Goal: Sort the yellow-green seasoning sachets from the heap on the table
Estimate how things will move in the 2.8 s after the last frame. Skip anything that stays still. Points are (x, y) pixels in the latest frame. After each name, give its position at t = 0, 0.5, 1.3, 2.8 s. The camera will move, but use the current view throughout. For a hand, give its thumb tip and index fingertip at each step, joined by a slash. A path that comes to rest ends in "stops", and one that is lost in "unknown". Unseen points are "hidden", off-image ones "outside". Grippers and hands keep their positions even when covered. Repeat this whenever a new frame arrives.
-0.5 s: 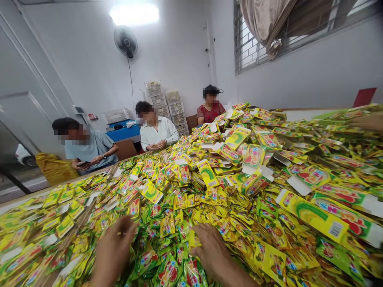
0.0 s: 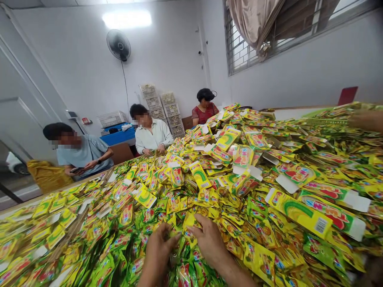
small bunch of yellow seasoning sachets: (189, 222) (175, 237) (175, 245) (184, 231)
yellow-green printed carton with white flap: (126, 215) (126, 215) (126, 215) (143, 203)
left hand: (178, 233)/(174, 236) (170, 243)/(171, 244) (171, 244)/(169, 241) (143, 210)/(139, 214)
right hand: (191, 226)/(192, 229) (178, 238)/(183, 243) (176, 241)/(181, 245) (177, 232)/(179, 229)

